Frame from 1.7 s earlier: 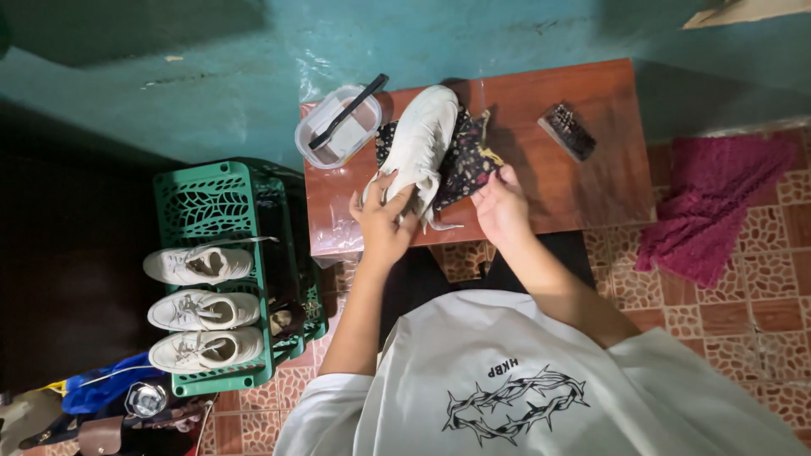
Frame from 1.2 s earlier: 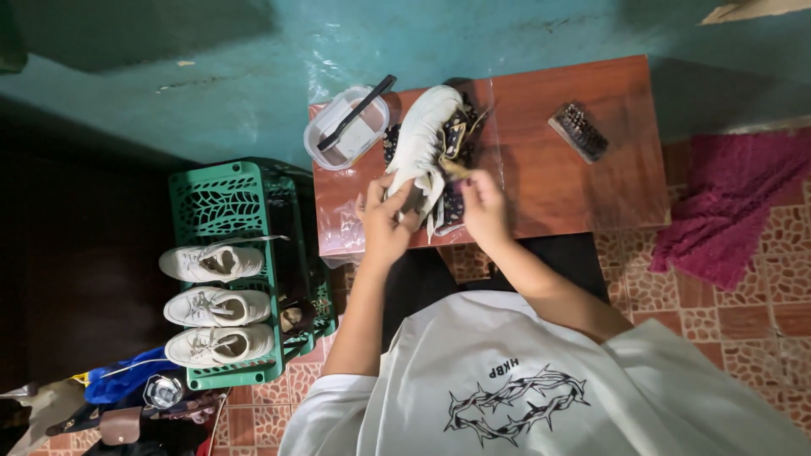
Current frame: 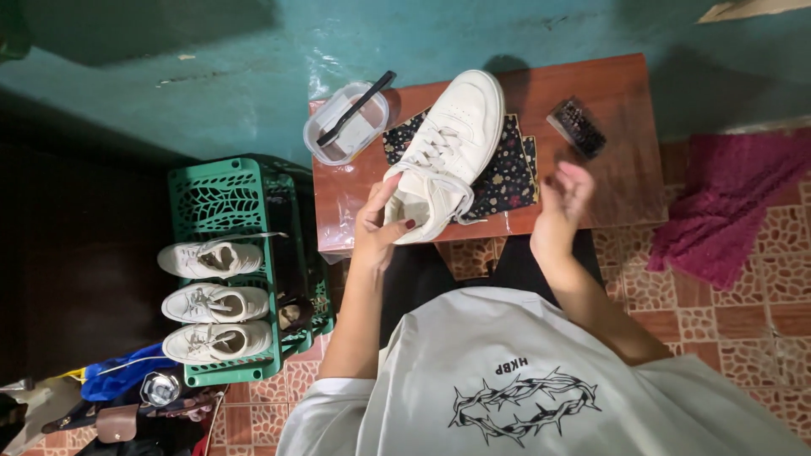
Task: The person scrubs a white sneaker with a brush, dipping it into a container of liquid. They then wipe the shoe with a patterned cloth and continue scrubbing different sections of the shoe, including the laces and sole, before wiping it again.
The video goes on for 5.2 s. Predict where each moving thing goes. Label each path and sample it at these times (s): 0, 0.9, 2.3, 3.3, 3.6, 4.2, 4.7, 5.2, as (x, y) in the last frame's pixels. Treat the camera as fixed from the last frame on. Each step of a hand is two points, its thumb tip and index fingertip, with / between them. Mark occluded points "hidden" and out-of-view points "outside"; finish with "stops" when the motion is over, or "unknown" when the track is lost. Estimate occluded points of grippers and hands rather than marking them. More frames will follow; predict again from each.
white lace-up sneaker: (444, 153) (447, 160) (457, 166) stops
wooden scrub brush with dark bristles: (577, 129) (577, 129) (540, 147) (505, 164) (494, 154) (492, 153) (520, 154) (536, 167)
left hand: (418, 226)/(398, 175) (419, 218)/(409, 171) (435, 173)/(439, 185) (433, 175)/(435, 183) (432, 174)/(434, 181) (436, 173)/(435, 181) (426, 174)/(430, 182) (426, 174)/(431, 182)
right hand: (539, 181)/(563, 170) (588, 152)/(648, 115) (550, 158)/(542, 130) (511, 176)/(502, 162) (504, 171)/(501, 155) (498, 175)/(497, 162) (536, 157)/(530, 145) (558, 172)/(547, 157)

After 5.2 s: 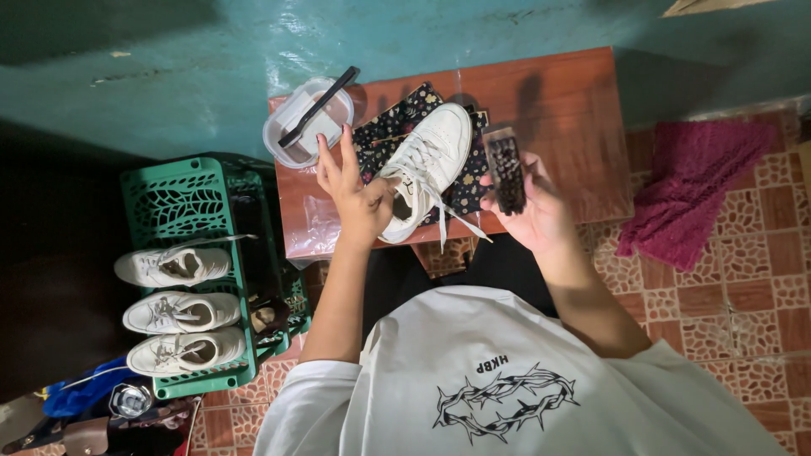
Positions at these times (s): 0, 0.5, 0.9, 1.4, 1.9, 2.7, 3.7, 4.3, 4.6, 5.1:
wooden scrub brush with dark bristles: (504, 168) (525, 169) (503, 157) (445, 166) (474, 146) (448, 172) (535, 142) (455, 165) (465, 172) (447, 162)
left hand: (393, 175)/(399, 184) (394, 175)/(397, 184) (396, 174)/(397, 183) (394, 177)/(398, 181) (396, 180)/(398, 184) (390, 179)/(397, 184) (387, 183)/(416, 179) (392, 174)/(411, 186) stops
right hand: (526, 173)/(515, 158) (556, 172)/(521, 177) (516, 172)/(512, 144) (459, 178)/(447, 171) (492, 165)/(478, 149) (467, 175)/(449, 174) (541, 157)/(553, 129) (471, 177)/(463, 164) (490, 175)/(467, 176) (467, 166)/(447, 167)

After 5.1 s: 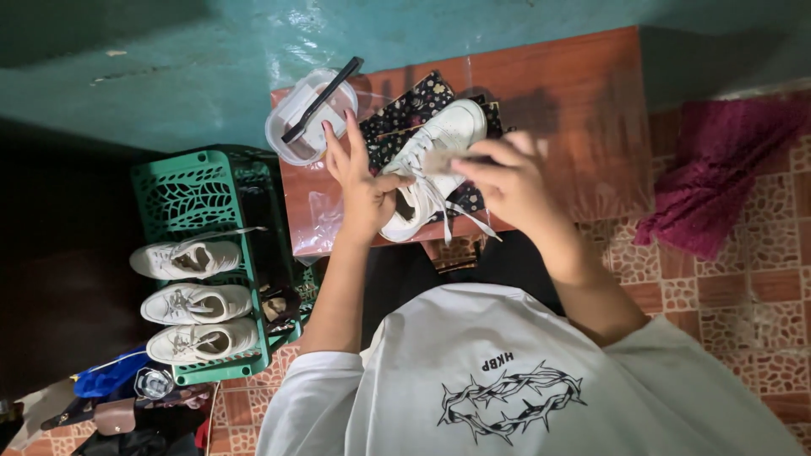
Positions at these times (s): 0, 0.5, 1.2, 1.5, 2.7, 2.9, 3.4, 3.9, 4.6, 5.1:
white lace-up sneaker: (428, 167) (430, 170) (430, 179) (427, 171) (418, 154) (417, 155) stops
wooden scrub brush with dark bristles: (454, 162) (463, 156) (475, 148) (469, 142) (453, 173) (449, 164) (444, 166) (435, 170) (436, 166) (439, 159)
left hand: (400, 173)/(416, 185) (403, 175)/(411, 177) (410, 173)/(408, 171) (408, 157)/(402, 155) (397, 147)/(391, 146) stops
right hand: (475, 166)/(454, 168) (483, 171)/(471, 160) (490, 156)/(486, 143) (483, 152)/(481, 135) (462, 185)/(460, 160) (461, 175)/(455, 160) (462, 175)/(447, 171) (457, 176)/(442, 175) (456, 175)/(442, 173) (459, 167)/(447, 163)

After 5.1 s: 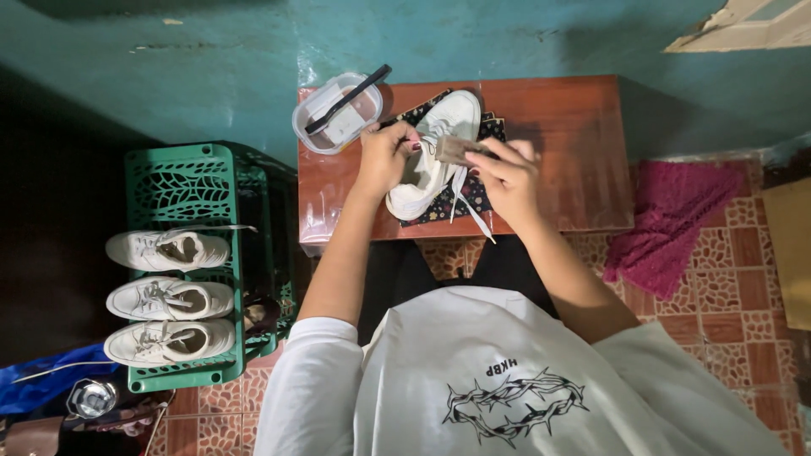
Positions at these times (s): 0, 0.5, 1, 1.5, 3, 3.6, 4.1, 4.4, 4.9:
wooden scrub brush with dark bristles: (461, 152) (466, 146) (465, 147) (470, 154) (461, 175) (495, 141) (555, 145) (591, 134) (593, 146)
left hand: (422, 142)/(416, 144) (422, 142)/(417, 144) (422, 143)/(418, 144) (424, 144)/(418, 144) (423, 140)/(420, 142) (431, 202)/(415, 173) (425, 206)/(405, 171) (422, 205)/(404, 171) (421, 210)/(399, 187)
right hand: (477, 162)/(470, 154) (481, 161)/(476, 150) (480, 161)/(474, 148) (483, 169)/(478, 155) (470, 185)/(463, 173) (496, 160)/(502, 142) (565, 136)/(560, 142) (606, 127)/(590, 139) (634, 147)/(635, 149)

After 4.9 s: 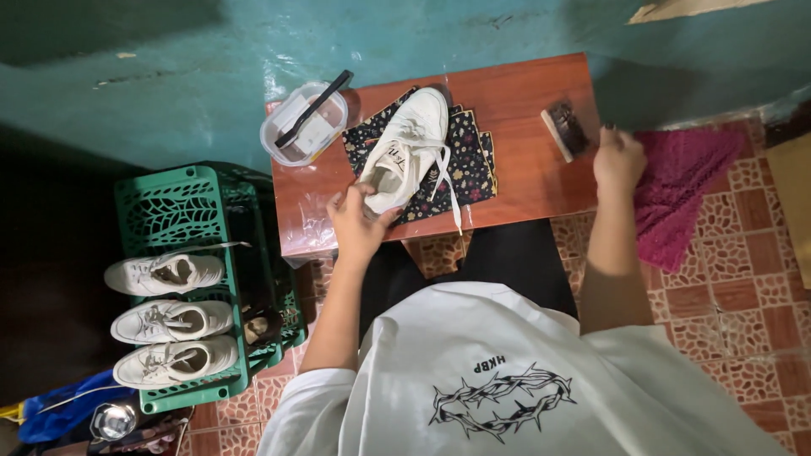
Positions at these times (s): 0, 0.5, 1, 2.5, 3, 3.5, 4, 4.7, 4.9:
white lace-up sneaker: (404, 152) (408, 134) (403, 136) (372, 156) stops
black floral cloth: (450, 165) (447, 174) (448, 173) (443, 158) (408, 182) (405, 160) (410, 159) (421, 160) (425, 158)
left hand: (398, 214)/(371, 194) (383, 221)/(338, 226) (378, 218)/(339, 232) (385, 218)/(357, 212) stops
right hand: (610, 125)/(612, 126) (485, 162)/(504, 148) (471, 163)/(490, 151) (480, 151)/(508, 141) (394, 152)/(395, 141) (432, 196)/(414, 181) (427, 204)/(410, 186) (423, 203)/(407, 185) (451, 195)/(434, 180)

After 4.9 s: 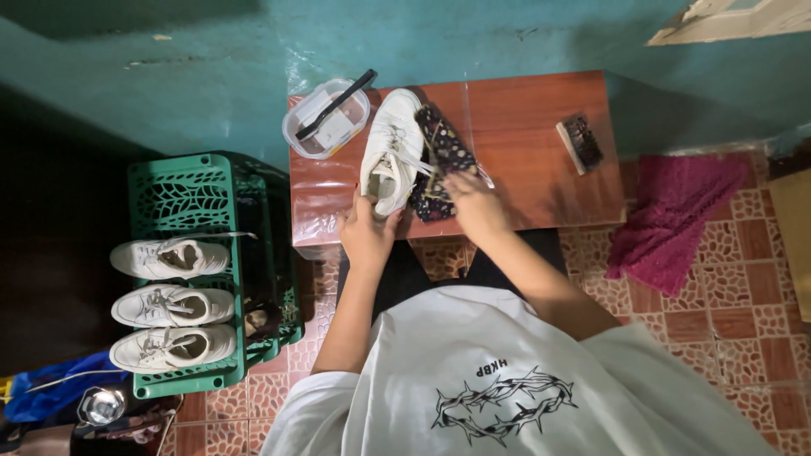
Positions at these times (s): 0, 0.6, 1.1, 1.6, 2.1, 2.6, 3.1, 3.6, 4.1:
white lace-up sneaker: (393, 152) (394, 153) (453, 129) (443, 145) (460, 151) (461, 155) (493, 143) stops
black floral cloth: (444, 157) (446, 160) (490, 174) (495, 169) (495, 169) (428, 168) (462, 176) (469, 173) (464, 145)
left hand: (399, 215)/(373, 205) (399, 214)/(374, 203) (451, 188)/(411, 175) (444, 196)/(408, 193) (469, 214)/(448, 193) (415, 168)/(398, 163) (453, 149)/(451, 137) (442, 166)/(453, 138) (460, 185)/(476, 151)
right hand: (462, 199)/(446, 183) (455, 202)/(440, 184) (526, 155)/(528, 142) (476, 171)/(484, 135) (566, 144)/(566, 131) (471, 177)/(490, 188) (529, 152)/(531, 156) (526, 148)/(529, 140) (521, 150)/(524, 143)

